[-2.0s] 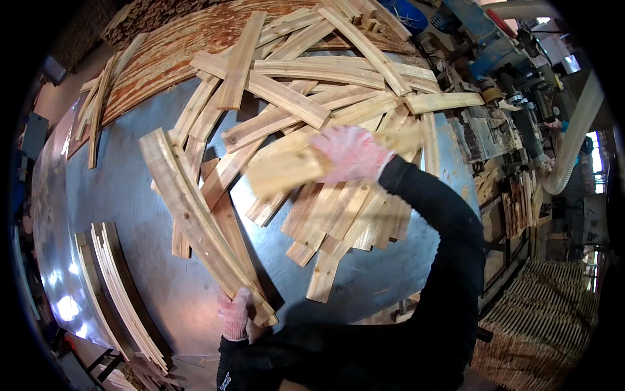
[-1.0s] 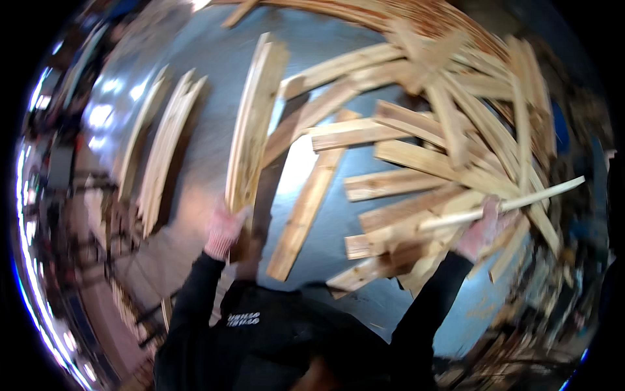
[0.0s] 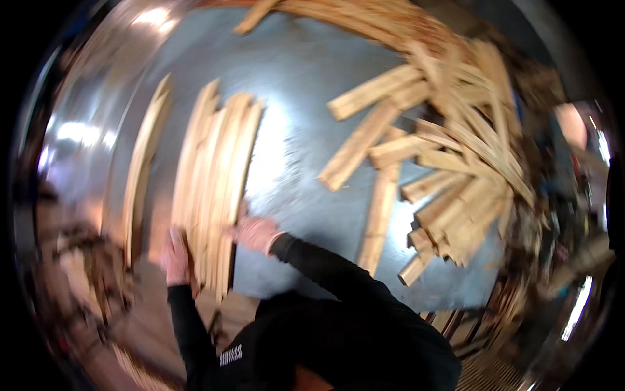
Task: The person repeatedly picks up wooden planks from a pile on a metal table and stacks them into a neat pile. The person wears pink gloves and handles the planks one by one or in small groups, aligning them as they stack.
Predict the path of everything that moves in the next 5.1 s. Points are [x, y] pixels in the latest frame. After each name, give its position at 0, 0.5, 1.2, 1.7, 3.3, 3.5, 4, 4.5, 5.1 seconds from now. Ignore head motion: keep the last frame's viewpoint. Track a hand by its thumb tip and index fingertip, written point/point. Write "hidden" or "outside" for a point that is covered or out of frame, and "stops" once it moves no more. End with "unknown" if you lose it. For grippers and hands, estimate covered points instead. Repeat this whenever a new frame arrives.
large stack of wooden planks: [207, 186] [230, 187] stops
small stack of wooden planks: [143, 166] [143, 166] [143, 166] [143, 166] [143, 166] [143, 166] [151, 145] [147, 165] [147, 165]
wooden plank: hidden [446, 136] [398, 168] [391, 184] hidden hidden hidden hidden hidden
wooden plank: hidden hidden [457, 183] [412, 189] hidden hidden hidden hidden hidden
wooden plank: hidden hidden hidden hidden [294, 189] [232, 159] [156, 154] hidden hidden
wooden plank: hidden hidden hidden hidden hidden hidden [415, 150] [370, 181] [389, 180]
wooden plank: hidden hidden hidden hidden hidden hidden hidden [439, 197] [444, 78]
left hand: [178, 237]/[174, 228] [337, 226]/[335, 210] [399, 230]/[393, 221] [418, 241]/[404, 222] [268, 193]/[262, 175] [200, 196]/[197, 184] [143, 203]/[121, 184] [367, 222]/[363, 211] [387, 230]/[358, 202]
right hand: [229, 229]/[242, 210] [468, 151]/[471, 138] [471, 195]/[471, 179] [423, 239]/[417, 233] [349, 184]/[338, 166] [392, 144]/[402, 108] [411, 172]/[416, 166] [444, 179]/[471, 190] [476, 164]/[490, 144]

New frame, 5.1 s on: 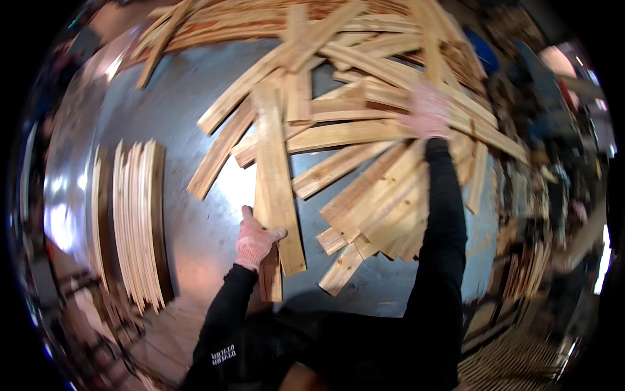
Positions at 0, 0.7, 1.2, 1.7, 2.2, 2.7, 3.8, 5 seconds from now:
wooden plank: [277, 176] [261, 192] [168, 203] hidden hidden hidden hidden hidden
wooden plank: [415, 103] [278, 220] [178, 199] hidden hidden hidden hidden hidden
wooden plank: hidden hidden hidden [301, 75] [264, 182] [231, 195] [174, 211] hidden
wooden plank: hidden hidden hidden hidden [270, 157] [203, 181] [167, 215] hidden
reddish wooden plank: hidden hidden hidden [435, 124] [435, 124] [355, 151] [299, 112] outside
left hand: [282, 232]/[249, 208] [269, 240]/[268, 218] [191, 265]/[166, 254] [201, 234]/[190, 219] [260, 245]/[256, 233] [238, 244]/[233, 230] [204, 261]/[174, 244] [232, 387]/[237, 388]
right hand: [398, 122]/[412, 89] [279, 221]/[266, 208] [305, 80]/[344, 68] [287, 109]/[297, 94] [284, 235]/[288, 209] [365, 159]/[354, 125] [301, 129]/[315, 89] [190, 207]/[200, 190]

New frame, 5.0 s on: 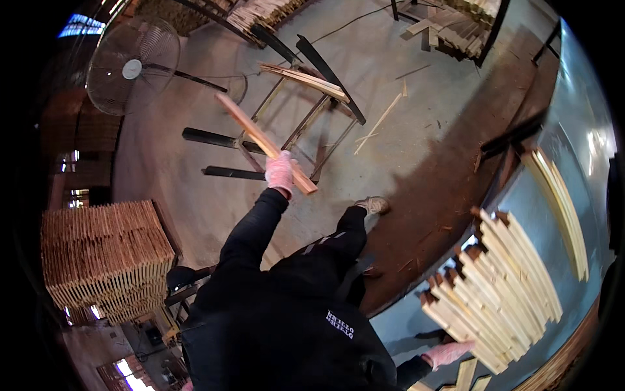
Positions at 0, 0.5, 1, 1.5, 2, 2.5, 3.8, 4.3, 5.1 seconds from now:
large stack of wooden planks: [493, 291] [493, 291] [500, 291] [496, 268] [502, 317] [507, 309] [528, 315] [516, 327] hidden
small stack of wooden planks: [561, 210] [561, 210] [561, 210] [561, 210] [561, 210] [571, 221] [574, 237] stops
reddish wooden plank: [266, 143] [330, 81] hidden hidden hidden hidden hidden hidden hidden
wooden plank: hidden hidden hidden hidden hidden hidden [516, 347] [560, 234] [560, 234]
left hand: [289, 147]/[285, 149] [331, 91]/[338, 95] [521, 203]/[532, 183] [459, 200]/[468, 162] [513, 283]/[542, 277] [548, 204]/[562, 193] [502, 314]/[523, 315] [543, 271]/[562, 264] unknown
right hand: [471, 344]/[473, 342] [466, 357]/[464, 349] [480, 358]/[479, 357] [545, 317]/[553, 316] unknown

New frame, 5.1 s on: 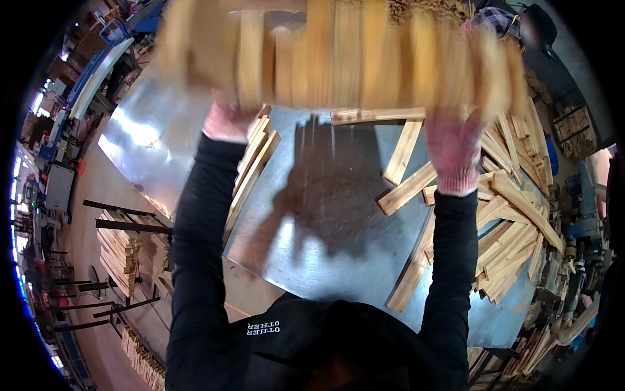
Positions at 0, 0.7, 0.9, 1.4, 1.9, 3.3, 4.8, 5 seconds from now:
large stack of wooden planks: [342, 59] [327, 215] [325, 216] [328, 213] [321, 213] [341, 216] stops
small stack of wooden planks: [249, 161] [249, 161] [249, 161] [249, 161] [249, 161] [231, 188] stops
pair of wooden planks: hidden hidden hidden hidden hidden [293, 216] [275, 187] [250, 202]
left hand: [218, 57]/[265, 44] [291, 248]/[280, 237] [256, 228]/[236, 206] [286, 242]/[257, 212] [311, 244]/[285, 221] [226, 232]/[202, 208] [275, 223]/[260, 215] [257, 227]/[243, 220]
right hand: [466, 114]/[437, 83] [353, 274]/[368, 254] [348, 257]/[365, 246] [320, 121]/[325, 108] [302, 125]/[328, 113] [245, 193]/[269, 184] [398, 174]/[418, 154] [371, 238]/[386, 227]

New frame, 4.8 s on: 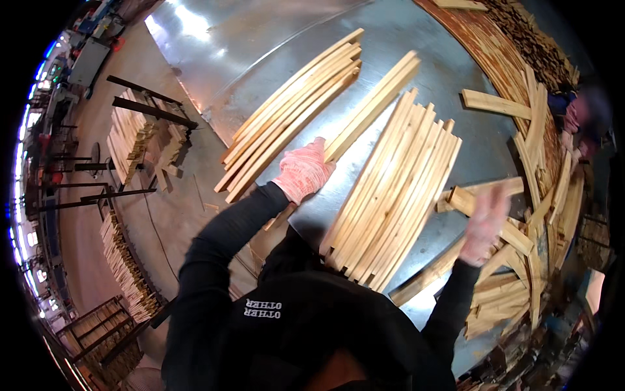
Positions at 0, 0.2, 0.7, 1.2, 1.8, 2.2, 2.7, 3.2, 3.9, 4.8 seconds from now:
large stack of wooden planks: [393, 191] [390, 188] [399, 177] [399, 177] [399, 177] [399, 177] hidden hidden [393, 184] [342, 109]
small stack of wooden planks: [288, 106] [288, 106] [308, 89] [294, 112] [272, 109] [264, 85] [134, 135] [125, 104] hidden hidden
pair of wooden planks: [352, 127] [310, 127] [326, 111] hidden hidden hidden hidden hidden hidden hidden
left hand: [333, 165]/[319, 147] [305, 157]/[293, 143] [291, 136]/[270, 100] [269, 112]/[261, 111] [246, 114]/[241, 111] [249, 89]/[248, 72] [136, 156]/[135, 156] [140, 116]/[140, 122] [169, 129]/[178, 131] [319, 121]/[313, 100]
right hand: [484, 191]/[505, 183] [413, 226]/[428, 222] [321, 140]/[348, 134] [289, 131]/[326, 129] [265, 129]/[299, 124] [262, 99]/[284, 93] [148, 152]/[155, 124] [119, 120]/[118, 105] [348, 202]/[376, 215] [436, 255]/[449, 255]

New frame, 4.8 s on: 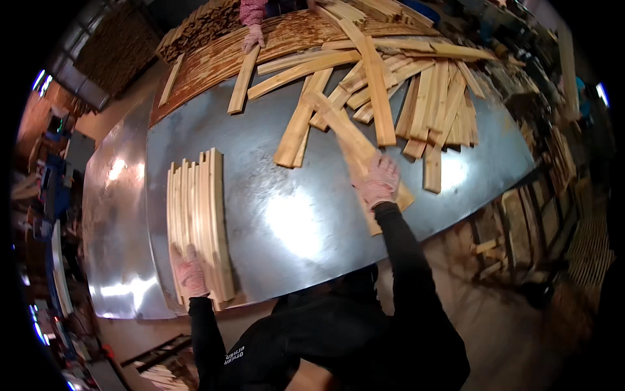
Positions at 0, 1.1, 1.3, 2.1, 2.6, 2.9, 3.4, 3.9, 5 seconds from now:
wooden plank: [356, 147] [351, 129] [352, 138] [302, 181] [260, 201] [253, 193] [278, 168] [307, 174] [301, 120]
wooden plank: [301, 115] [290, 109] [311, 157] [291, 179] [245, 207] [239, 197] [258, 186] [265, 191] [293, 172]
wooden plank: [303, 70] [303, 70] [303, 70] [303, 70] [247, 118] [243, 61] [257, 177] [262, 184] [289, 167]
left hand: [188, 250]/[176, 248] [301, 171]/[276, 157] [324, 215]/[304, 207] [326, 232]/[325, 224] [298, 275]/[293, 261] [291, 255]/[290, 245] [288, 204]/[297, 206] [269, 199]/[287, 195] [270, 228]/[243, 226]
right hand: [327, 179]/[337, 162] [366, 185]/[375, 153] [328, 190]/[338, 164] [310, 201]/[313, 182] [283, 114]/[278, 95] [258, 78]/[271, 67] [277, 173]/[275, 174] [292, 168]/[290, 177] [288, 167]/[291, 175]

